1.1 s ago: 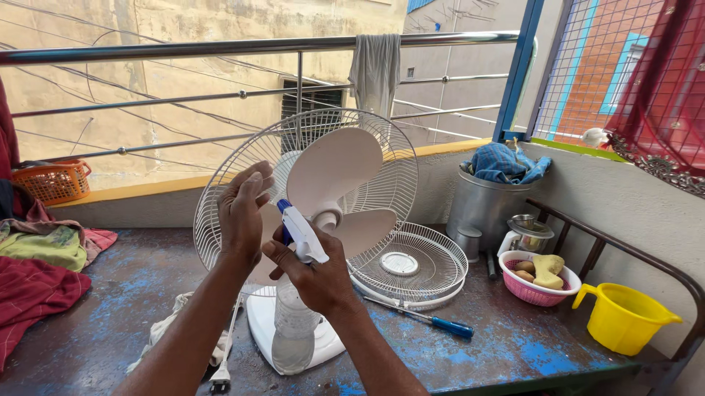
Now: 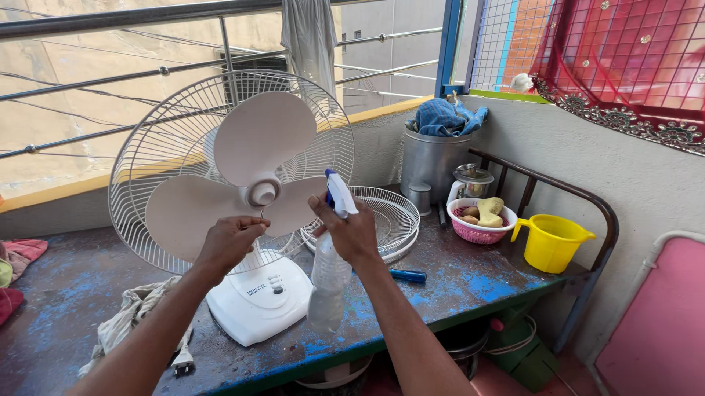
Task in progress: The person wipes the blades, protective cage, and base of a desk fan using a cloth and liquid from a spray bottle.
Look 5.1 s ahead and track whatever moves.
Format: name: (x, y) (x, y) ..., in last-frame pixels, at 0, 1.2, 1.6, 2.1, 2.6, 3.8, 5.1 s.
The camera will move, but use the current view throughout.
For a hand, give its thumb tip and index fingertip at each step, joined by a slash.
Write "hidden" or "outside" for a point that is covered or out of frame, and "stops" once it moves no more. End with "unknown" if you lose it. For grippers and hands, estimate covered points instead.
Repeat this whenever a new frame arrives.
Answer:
clear spray bottle with blue and white nozzle: (332, 264) (294, 304) (330, 292) (303, 337) (288, 376) (268, 316) (49, 316)
left hand: (262, 226)/(265, 224) (238, 235)/(252, 231) (253, 233)/(262, 230) (254, 245)/(258, 240) (229, 281)/(236, 278) (250, 296)/(260, 269) (85, 320)/(36, 314)
right hand: (306, 199)/(314, 206) (270, 252)/(282, 254) (316, 230)/(323, 239) (283, 275)/(290, 279) (260, 323)/(271, 324) (246, 270)/(258, 260) (81, 387)/(107, 351)

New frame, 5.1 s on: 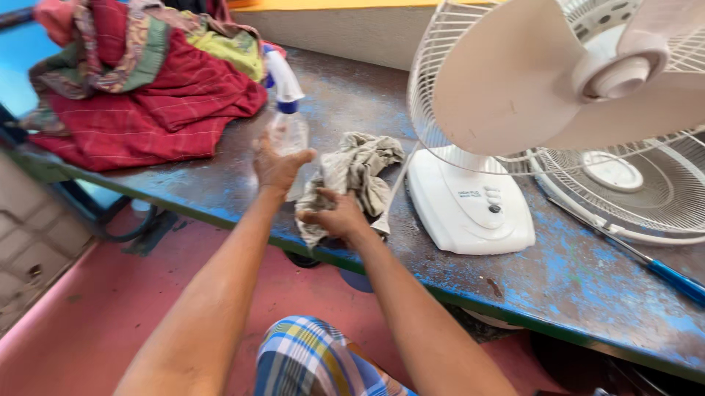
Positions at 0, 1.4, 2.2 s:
clear spray bottle with blue and white nozzle: (287, 134) (288, 150) (288, 150)
crumpled grey-white cloth: (350, 181) (501, 281) (499, 237)
left hand: (313, 153)/(280, 128) (487, 237)/(509, 240) (484, 205)/(481, 191)
right hand: (300, 218)/(319, 191) (514, 273)/(527, 244) (537, 224)/(527, 222)

